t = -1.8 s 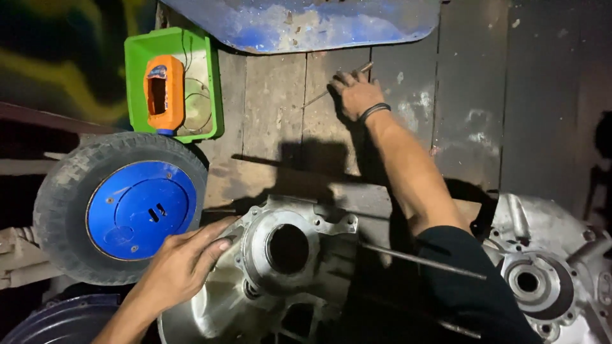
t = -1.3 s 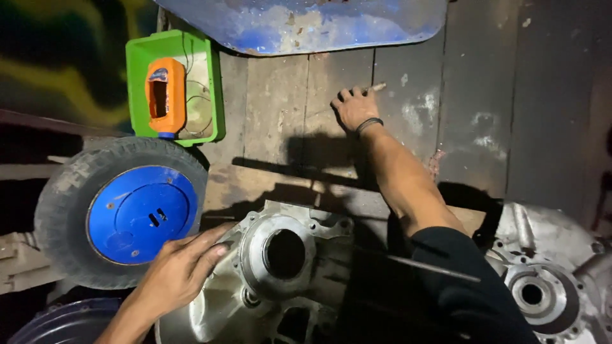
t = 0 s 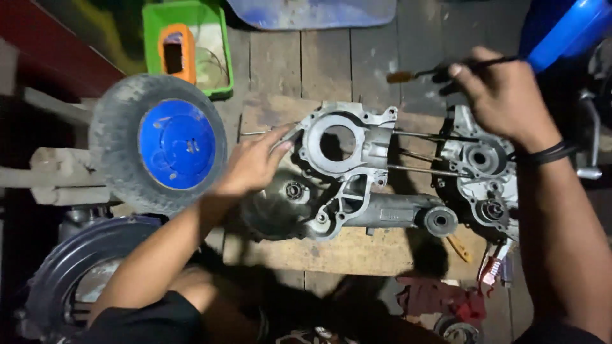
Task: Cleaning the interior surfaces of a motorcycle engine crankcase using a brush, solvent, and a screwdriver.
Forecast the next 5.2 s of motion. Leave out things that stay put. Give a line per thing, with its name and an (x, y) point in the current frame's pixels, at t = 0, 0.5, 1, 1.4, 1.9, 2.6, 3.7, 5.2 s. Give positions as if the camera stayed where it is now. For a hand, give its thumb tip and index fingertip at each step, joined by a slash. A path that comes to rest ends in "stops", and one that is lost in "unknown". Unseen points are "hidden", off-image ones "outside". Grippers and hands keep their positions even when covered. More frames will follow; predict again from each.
silver crankcase half with large round bore and long studs: (330, 180) (322, 204) (321, 207) (320, 205) (319, 196) (322, 195) (321, 193) (319, 192)
thin metal file with amber handle: (449, 69) (387, 115) (386, 125) (382, 122) (315, 67) (317, 125) hidden hidden
left hand: (288, 143)/(291, 126) (292, 176)/(296, 150) (312, 150)/(304, 122) (349, 125)/(371, 102) (307, 81)/(320, 67) (303, 122)/(317, 116) (307, 123)/(325, 117) (316, 111)/(323, 116)
right hand: (452, 70)/(459, 81) (389, 118)/(389, 120) (388, 127)/(387, 122) (384, 128)/(382, 120) (353, 140)/(360, 113) (359, 152)/(361, 139) (362, 151)/(361, 138) (351, 143)/(356, 129)

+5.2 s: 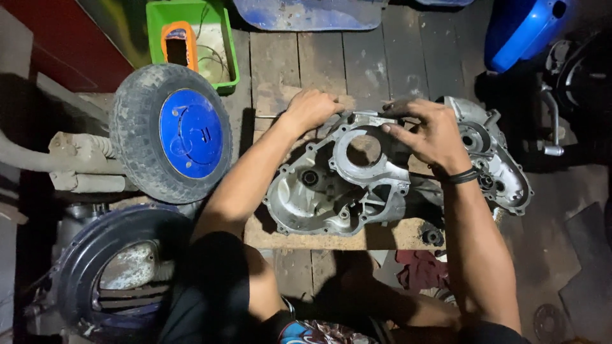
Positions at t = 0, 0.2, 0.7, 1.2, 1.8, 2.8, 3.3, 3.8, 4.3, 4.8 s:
left hand: (332, 105)/(337, 111) (325, 118)/(324, 126) (320, 134)/(327, 132) (314, 135)/(318, 136) (318, 129)/(316, 135) (319, 131)/(313, 135) (314, 135)/(315, 136) (313, 132)/(314, 133) (316, 127)/(315, 133) (317, 132)/(315, 135)
right hand: (384, 127)/(387, 114) (388, 120)/(393, 112) (383, 113)/(390, 107) (384, 115)/(389, 108) (384, 113)/(391, 108) (383, 111)/(397, 110) (384, 114)/(389, 108) (385, 110)/(391, 105) (386, 112)/(393, 104) (386, 117)/(391, 110)

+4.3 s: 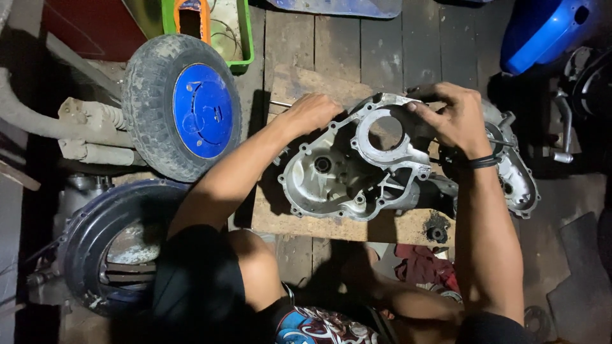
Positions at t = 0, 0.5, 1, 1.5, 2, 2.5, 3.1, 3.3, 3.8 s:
left hand: (330, 116)/(328, 122) (330, 121)/(328, 125) (332, 121)/(329, 126) (330, 119)/(331, 121) (330, 114)/(334, 118) (330, 105)/(345, 108) (337, 109)/(330, 117) (332, 113)/(333, 113) (332, 108)/(344, 105)
right hand: (410, 105)/(417, 98) (410, 112)/(415, 104) (410, 111)/(413, 103) (409, 101)/(416, 96) stops

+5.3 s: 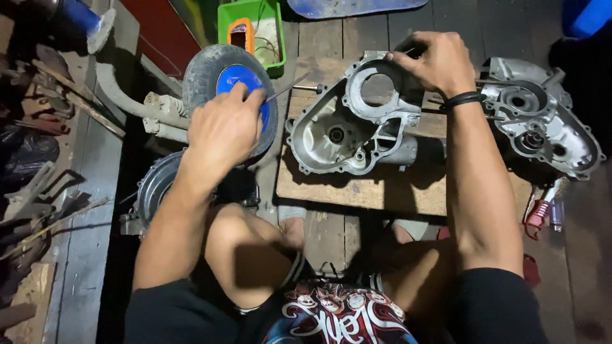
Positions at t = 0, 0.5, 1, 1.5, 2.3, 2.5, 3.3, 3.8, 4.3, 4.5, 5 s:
thin metal file with amber handle: (271, 97) (326, 62) (397, 63) (299, 37) (309, 46) (307, 50) (313, 63) (322, 63) (309, 69) (301, 69) (311, 63)
left hand: (254, 110)/(257, 93) (309, 90)/(312, 75) (400, 70)/(398, 56) (301, 29)/(297, 31) (314, 50)/(312, 48) (311, 54)/(312, 50) (319, 55)/(319, 60) (326, 63)/(328, 63) (310, 53)/(299, 52) (300, 56)/(286, 49) (311, 54)/(307, 52)
right hand: (389, 55)/(404, 45) (397, 46)/(408, 38) (407, 31)/(408, 37) (394, 41)/(405, 40) (396, 40)/(402, 42) (395, 40)/(404, 41) (397, 46)/(405, 43) (397, 45)/(406, 40) (396, 44)/(404, 41) (393, 47)/(403, 41) (411, 30)/(411, 44)

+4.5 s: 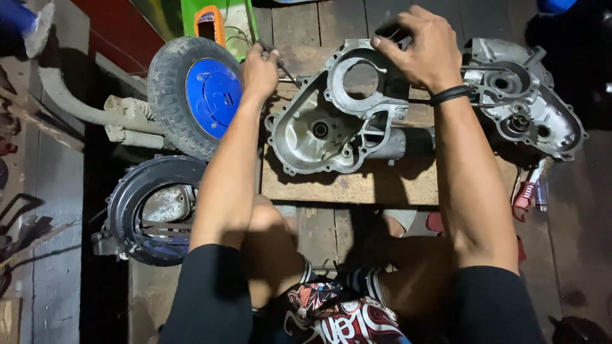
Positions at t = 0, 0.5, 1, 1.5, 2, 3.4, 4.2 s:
silver crankcase half with large round bore and long studs: (346, 111) (349, 113) (349, 113) (349, 113) (348, 129) (343, 134) (350, 157)
thin metal file with amber handle: (277, 63) (288, 56) (324, 18) (394, 15) outside (440, 32) (480, 91)
left hand: (276, 50)/(259, 42) (287, 47)/(282, 44) (327, 14)/(329, 11) (393, 38)/(397, 10) (389, 66)/(382, 33) (378, 44)/(375, 35) (382, 132)/(378, 75)
right hand: (376, 37)/(385, 30) (395, 18)/(394, 32) (397, 21)/(391, 15) (389, 26)/(390, 15) (459, 5)/outside (429, 33)/(425, 26) (470, 87)/(458, 72)

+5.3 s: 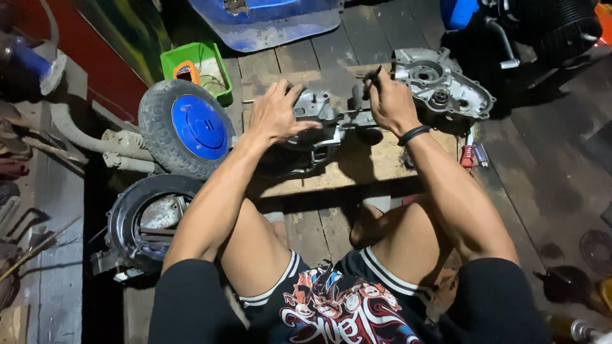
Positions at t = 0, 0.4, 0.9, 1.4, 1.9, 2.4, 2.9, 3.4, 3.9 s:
silver crankcase half with large round bore and long studs: (304, 132) (294, 122) (295, 127) (298, 124) (298, 117) (300, 127) stops
thin metal file with amber handle: (374, 76) (353, 66) (382, 37) (396, 107) (379, 105) (396, 126) stops
left hand: (320, 128)/(303, 89) (311, 118)/(293, 84) (321, 124)/(299, 84) (316, 122)/(299, 87) (331, 94)/(326, 79) (332, 49)/(335, 61) (468, 72)/(452, 47) (506, 40)/(512, 2) (387, 20)/(389, 2)
right hand: (370, 81)/(369, 80) (356, 77)/(359, 75) (388, 51)/(387, 55) (389, 120)/(394, 120) (378, 127)/(383, 121) (428, 96)/(431, 98) (482, 74)/(450, 64) (492, 62)/(459, 59) (562, 66)/(522, 48)

